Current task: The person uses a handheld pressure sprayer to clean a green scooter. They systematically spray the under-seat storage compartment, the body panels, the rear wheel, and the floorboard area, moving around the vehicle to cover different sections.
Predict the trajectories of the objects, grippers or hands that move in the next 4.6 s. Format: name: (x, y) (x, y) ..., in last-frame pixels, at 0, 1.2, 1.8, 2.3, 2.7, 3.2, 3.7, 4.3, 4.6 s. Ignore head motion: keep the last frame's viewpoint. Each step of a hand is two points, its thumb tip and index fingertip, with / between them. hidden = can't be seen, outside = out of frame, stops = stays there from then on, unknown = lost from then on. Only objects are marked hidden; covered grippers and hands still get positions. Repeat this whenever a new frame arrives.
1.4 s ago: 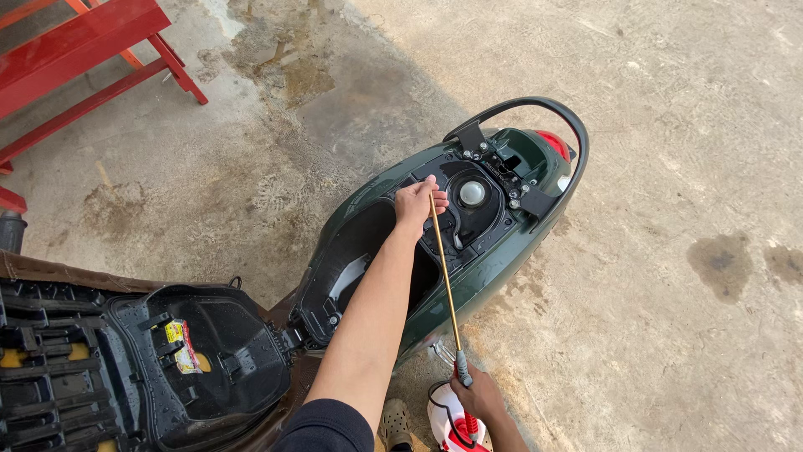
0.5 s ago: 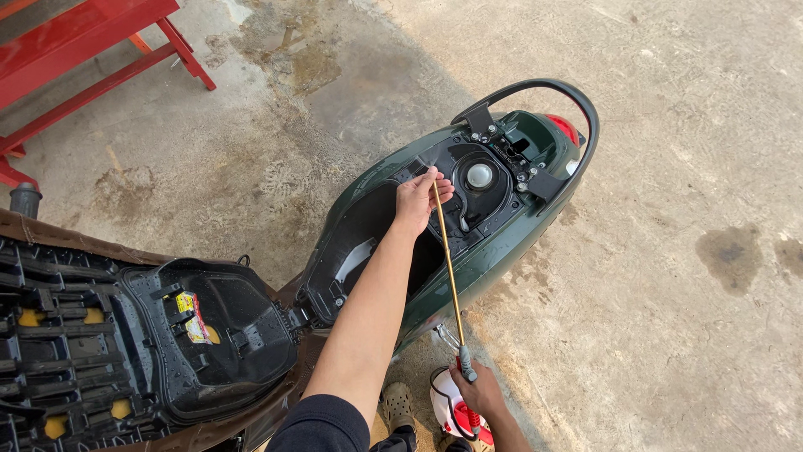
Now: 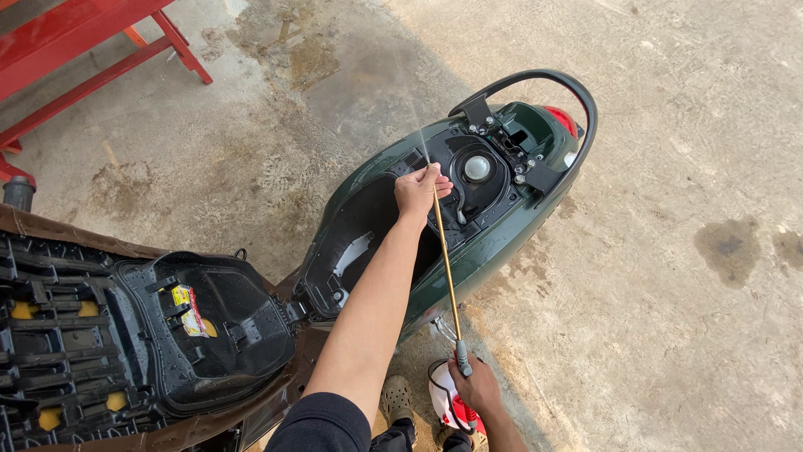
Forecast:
brass spray wand with red grip and hose: (457, 326) (491, 308) (506, 319) (536, 319) (508, 352) (509, 371) (501, 370) stops
white sprayer tank with red pump handle: (454, 398) (454, 398) (454, 398) (454, 398) (462, 345) (471, 338) (470, 336) (464, 334) (463, 339)
left hand: (436, 164)/(442, 169) (454, 248)/(457, 252) (423, 357)/(427, 357) (444, 413)/(441, 407) (457, 368)/(458, 373) (478, 384)/(470, 391) (482, 381)/(473, 384) (483, 371)/(473, 372) (481, 381)/(471, 382)
right hand: (450, 361)/(457, 368) (470, 349)/(472, 363) (488, 363)/(493, 379) (518, 364)/(522, 378) (502, 389)/(509, 406) (505, 409)/(512, 426) (501, 409)/(508, 425) (499, 399)/(506, 413) (499, 404)/(507, 418)

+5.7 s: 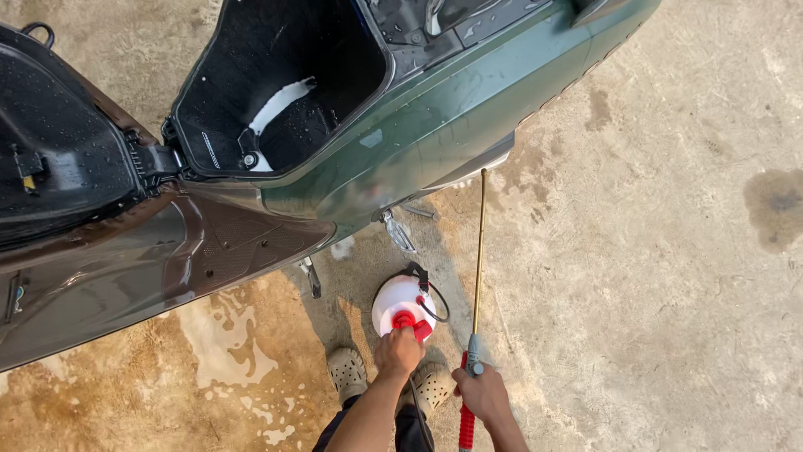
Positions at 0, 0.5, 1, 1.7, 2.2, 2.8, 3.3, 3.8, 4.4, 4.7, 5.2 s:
brass spray wand with red grip and hose: (476, 320) (483, 317) (498, 317) (506, 227) (523, 168) (507, 139) (495, 133) (484, 97) (473, 98) (478, 136) (488, 220)
white sprayer tank with red pump handle: (403, 309) (412, 293) (421, 282) (417, 329) stops
left hand: (425, 343)/(412, 342) (427, 325)/(417, 325) (432, 309)/(425, 310) (392, 268)/(386, 238) (370, 194)/(369, 165) (376, 195)/(381, 167) (385, 196)/(385, 166) (387, 197)/(387, 164) (387, 193)/(385, 164) (386, 193)/(383, 164) (385, 192)/(381, 155)
right hand: (465, 371)/(469, 386) (460, 367)/(465, 384) (470, 372)/(474, 384) (461, 281)/(464, 314) (469, 234)/(471, 258) (460, 212)/(465, 239) (457, 210)/(464, 239) (442, 179)/(452, 206) (439, 180)/(449, 205) (449, 217)/(461, 248) (453, 302)/(463, 337)

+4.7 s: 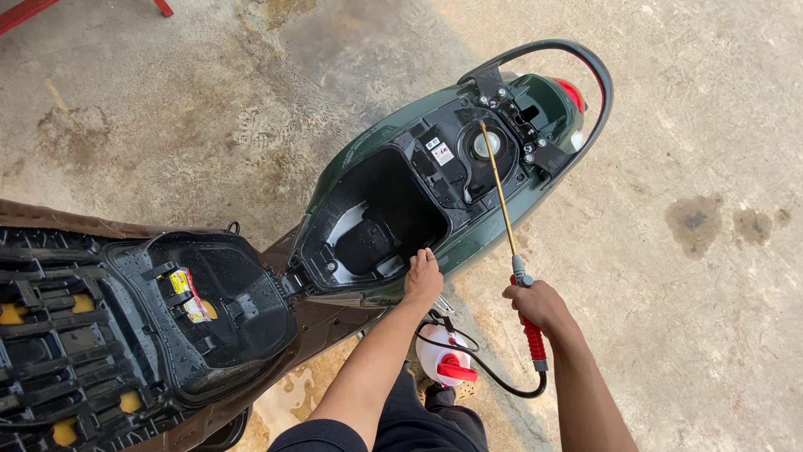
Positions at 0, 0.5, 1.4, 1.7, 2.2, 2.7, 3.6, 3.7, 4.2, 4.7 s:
brass spray wand with red grip and hose: (512, 245) (524, 290) (554, 299) (568, 297) (541, 306) (530, 285) (499, 279) (499, 281) (519, 277) (534, 276)
left hand: (433, 270)/(424, 249) (432, 269)/(422, 243) (555, 360)/(554, 360) (587, 399)/(581, 389) (596, 419)/(591, 405) (602, 426)/(594, 406) (583, 418)/(571, 403) (561, 398)/(555, 384) (560, 421)/(543, 426) outside
right hand: (505, 293)/(515, 309) (516, 341)/(526, 360) (561, 341)/(568, 343) (575, 341)/(579, 338) (558, 350)/(566, 350) (544, 328)/(551, 327) (508, 324)/(513, 324) (507, 325)/(512, 327) (512, 319)/(518, 324) (522, 318)/(526, 321)

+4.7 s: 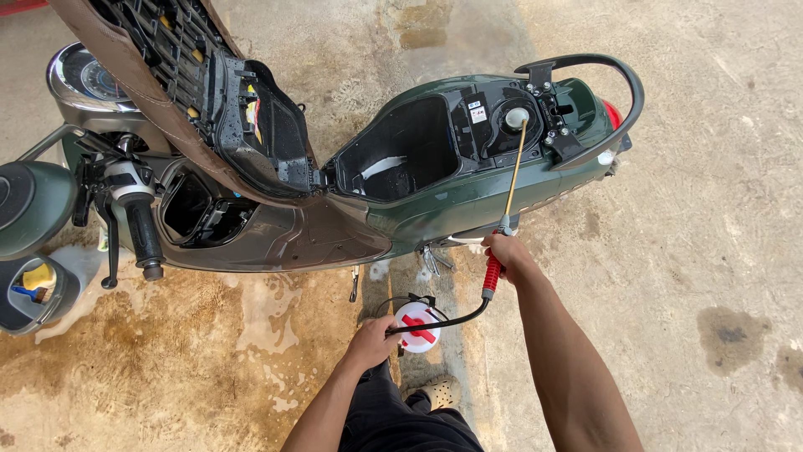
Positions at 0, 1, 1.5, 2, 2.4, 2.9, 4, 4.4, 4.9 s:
brass spray wand with red grip and hose: (507, 210) (527, 229) (541, 233) (555, 246) (554, 248) (569, 263) (626, 257) (618, 271) (585, 271)
left hand: (402, 332)/(396, 331) (402, 277)/(388, 291) (409, 277)/(394, 293) (423, 290)/(410, 309) (439, 282)/(426, 299) (453, 292)/(439, 307) (502, 318)/(482, 327) (558, 345)/(543, 355) (548, 343)/(534, 357)
right hand: (484, 242)/(487, 249) (508, 263)/(514, 266) (518, 270)/(524, 277) (532, 284)/(539, 294) (531, 284)/(536, 295) (541, 298)/(545, 309) (606, 294)/(614, 306) (623, 307)/(634, 314) (597, 310)/(608, 317)

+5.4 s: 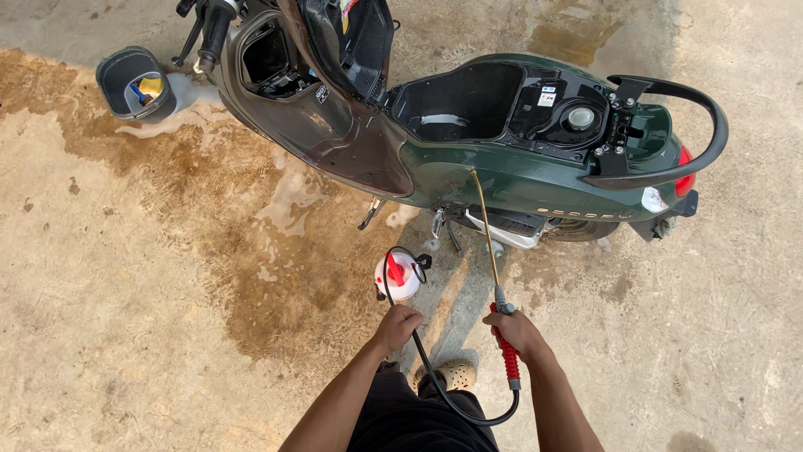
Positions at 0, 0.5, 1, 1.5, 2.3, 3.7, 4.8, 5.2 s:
brass spray wand with red grip and hose: (496, 279) (453, 265) (448, 269) (438, 278) (473, 300) (410, 255) (393, 188) (369, 174)
left hand: (423, 319)/(410, 330) (365, 311)/(359, 324) (350, 314)/(347, 326) (351, 319)/(346, 333) (364, 322)/(351, 338) (339, 311)/(336, 323) (361, 243)/(359, 258) (361, 239)/(364, 253)
right hand: (487, 320)/(494, 331) (440, 302)/(446, 312) (432, 305)/(436, 313) (424, 314)/(428, 325) (448, 331)/(451, 341) (402, 280)/(407, 285) (402, 210)/(407, 210) (381, 194)/(387, 194)

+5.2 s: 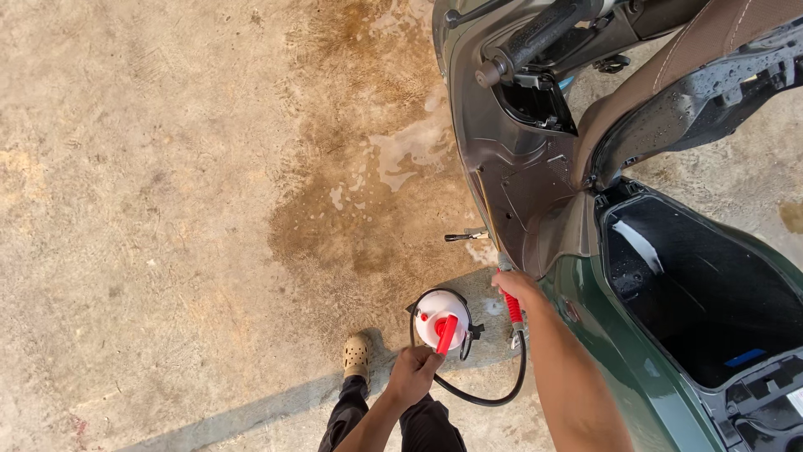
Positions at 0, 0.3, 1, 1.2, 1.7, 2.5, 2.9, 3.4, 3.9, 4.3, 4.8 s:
brass spray wand with red grip and hose: (501, 251) (499, 256) (494, 232) (502, 238) (551, 258) (569, 238) (569, 243) (560, 232) (545, 251) (555, 261) (576, 264)
left hand: (439, 356)/(429, 372) (439, 350)/(430, 366) (432, 352)/(427, 367) (429, 350)/(420, 365) (437, 344)/(434, 360) (441, 348)/(440, 377) (421, 356)/(424, 384) (425, 371)/(428, 375) (420, 372)/(417, 396) (428, 369)/(423, 393) (442, 364)/(437, 387)
right hand: (493, 282)/(499, 288) (493, 288)/(497, 291) (491, 273)/(496, 281) (494, 276)/(499, 285) (527, 309)/(533, 326) (544, 281)/(550, 291) (541, 286)/(546, 300) (533, 277)/(539, 290) (525, 293)/(531, 305) (533, 301)/(540, 309) (554, 303)/(557, 302)

